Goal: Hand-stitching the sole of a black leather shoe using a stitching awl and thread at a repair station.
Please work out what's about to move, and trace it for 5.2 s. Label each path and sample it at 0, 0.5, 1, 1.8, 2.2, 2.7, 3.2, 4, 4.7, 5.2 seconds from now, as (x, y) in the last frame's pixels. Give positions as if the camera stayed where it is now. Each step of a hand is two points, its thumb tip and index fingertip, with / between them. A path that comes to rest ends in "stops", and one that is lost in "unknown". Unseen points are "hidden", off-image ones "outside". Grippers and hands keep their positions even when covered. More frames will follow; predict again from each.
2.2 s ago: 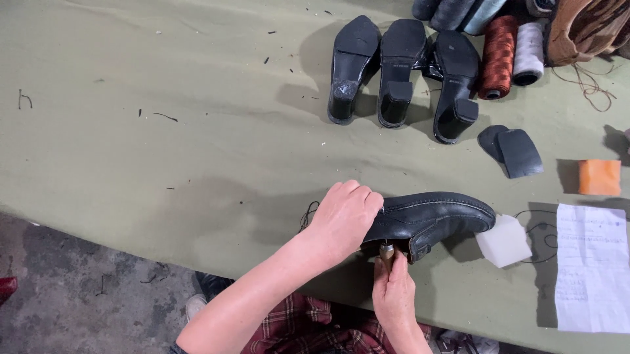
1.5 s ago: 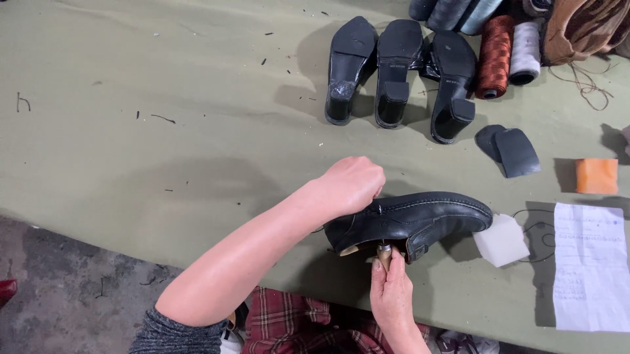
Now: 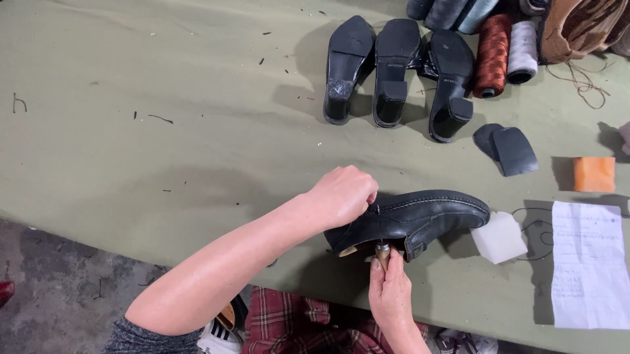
length of black stitching thread: (275, 262) (277, 259) (278, 257) (280, 255) (282, 252) (289, 243) (285, 248) (311, 203) (301, 226) (301, 226)
left hand: (346, 198)/(359, 208) (350, 191)/(359, 195) (363, 192)/(373, 199) (354, 205)/(360, 212) (361, 201)/(368, 209) (366, 209)/(361, 215) (364, 204)/(357, 202) (385, 208)/(388, 216) (376, 243)/(368, 215) (359, 214)/(367, 207)
right hand: (377, 263)/(384, 249) (377, 263)/(385, 246) (376, 266)/(384, 248) (374, 265)/(381, 248) (375, 265)/(383, 246) (374, 265)/(386, 246) (375, 264)/(384, 245) (375, 265)/(384, 247) (374, 261)/(385, 244) (385, 249)/(376, 257)

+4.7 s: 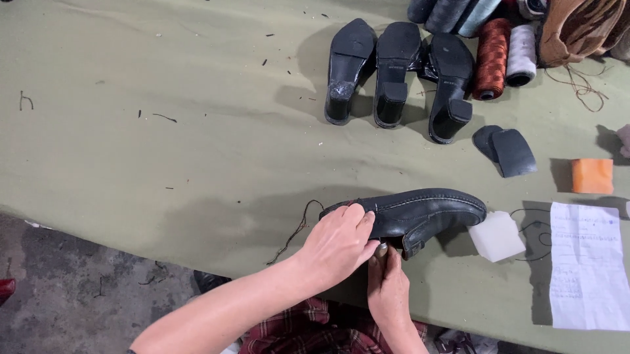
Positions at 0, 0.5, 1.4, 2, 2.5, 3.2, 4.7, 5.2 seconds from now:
left hand: (375, 242)/(368, 213) (359, 212)/(367, 205) (355, 205)/(365, 205) (354, 213)/(367, 205) (351, 210)/(366, 203) (352, 207)/(366, 203) stops
right hand: (374, 260)/(384, 244) (384, 248)/(376, 255) (380, 254)/(394, 246) (377, 259)/(384, 258) (380, 263)/(391, 255) (381, 258)/(379, 265) stops

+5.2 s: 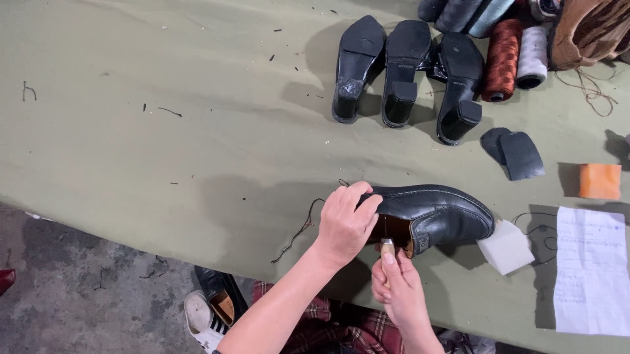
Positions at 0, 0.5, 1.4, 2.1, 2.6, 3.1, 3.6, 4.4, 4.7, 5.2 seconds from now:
black leather loafer: (411, 212) (412, 212) (412, 211) (405, 199) (406, 197) (405, 197) (409, 200) (411, 199) (411, 196) (412, 191)
wooden-handled stitching awl: (387, 248) (390, 246) (389, 247) (397, 217) (405, 200) (399, 210) (392, 218) (377, 219) (376, 215) (385, 205)
left hand: (358, 202)/(374, 200) (361, 197)/(376, 199) (357, 198)/(375, 197) (356, 178)/(370, 177) (363, 177)/(370, 176) (361, 177)/(370, 176) (357, 178)/(369, 174) (352, 176)/(366, 175) (352, 174)/(364, 174) (355, 171)/(366, 172)
right hand: (385, 254)/(383, 265) (383, 258)/(395, 246) (383, 258)/(393, 248) (396, 230)/(408, 222) (400, 205)/(412, 193) (395, 213)/(398, 202) (389, 226)/(397, 216) (376, 231)/(372, 224) (373, 231)/(372, 219) (386, 219)/(401, 219)

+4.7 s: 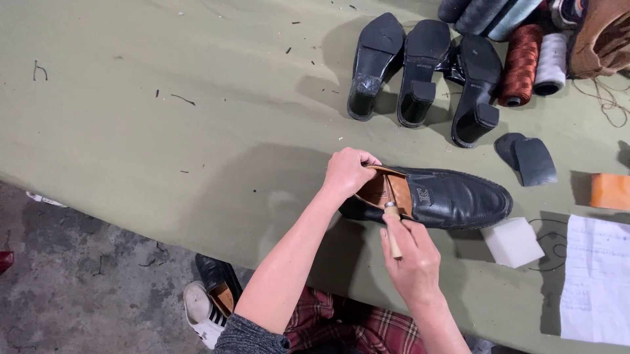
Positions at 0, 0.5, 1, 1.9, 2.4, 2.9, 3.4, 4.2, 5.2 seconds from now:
wooden-handled stitching awl: (392, 213) (400, 205) (398, 203) (411, 189) (412, 191) (414, 191) (413, 202) (404, 203) (404, 210)
left hand: (366, 171)/(379, 173) (370, 169)/(380, 170) (375, 169)/(381, 166) (381, 168)/(383, 166) (380, 168)/(384, 167) (371, 171)/(384, 171) stops
right hand: (387, 229)/(388, 217) (400, 219)/(415, 219) (400, 218)/(404, 206) (417, 202)/(420, 188) (415, 200)/(422, 190) (418, 203)/(421, 191) (416, 214)/(420, 201) (405, 218)/(415, 214) (406, 224)/(410, 217)

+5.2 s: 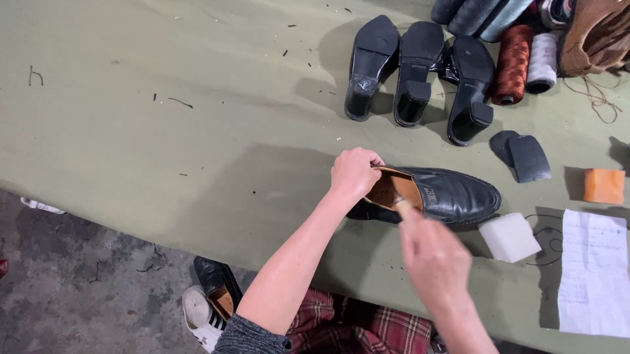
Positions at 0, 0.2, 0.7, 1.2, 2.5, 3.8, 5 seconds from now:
black leather loafer: (417, 195) (417, 196) (417, 195) (408, 209) (403, 227) (405, 228) (405, 208)
wooden-handled stitching awl: (403, 206) (418, 220) (488, 228) (467, 270) (411, 253) (413, 254) (429, 211)
length of black stitching thread: hidden hidden (323, 198) (323, 198) (362, 190) (279, 182) (237, 188)
left hand: (368, 173)/(382, 172) (368, 174)/(381, 170) (368, 174)/(380, 172) (377, 183)/(389, 189) (351, 206)/(361, 201) (272, 182)/(276, 194) (361, 211)/(367, 184)
right hand: (405, 220)/(409, 214) (421, 238)/(428, 227) (498, 258)/(483, 231) (441, 294)/(442, 278) (402, 234)/(413, 254) (403, 234)/(411, 254) (407, 210)/(421, 191)

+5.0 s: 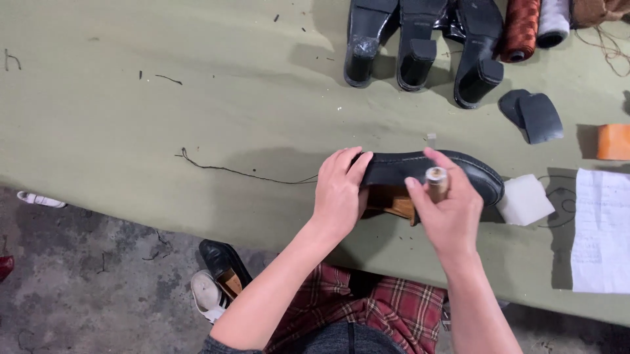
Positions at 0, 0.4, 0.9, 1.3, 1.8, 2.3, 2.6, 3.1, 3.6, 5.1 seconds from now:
black leather loafer: (409, 177) (411, 168) (414, 165) (413, 162) stops
wooden-handled stitching awl: (436, 178) (428, 192) (397, 184) (389, 181) (387, 175) (386, 173) (385, 171) (386, 170) (385, 171) (380, 157)
left hand: (364, 184)/(368, 155) (351, 156)/(354, 163) (351, 151)/(355, 158) (349, 144)/(363, 145) (353, 143)/(363, 143) (359, 141)/(363, 139) (362, 140)/(365, 139) (362, 140)/(363, 140) (362, 142)/(364, 141) (356, 147)/(355, 148)
right hand: (412, 178)/(427, 157) (431, 200)/(432, 179) (399, 194)/(401, 179) (390, 190)/(395, 172) (387, 185)/(394, 169) (385, 184)/(394, 172) (385, 181)/(393, 168) (385, 180)/(393, 167) (384, 181)/(393, 169) (385, 180)/(389, 163)

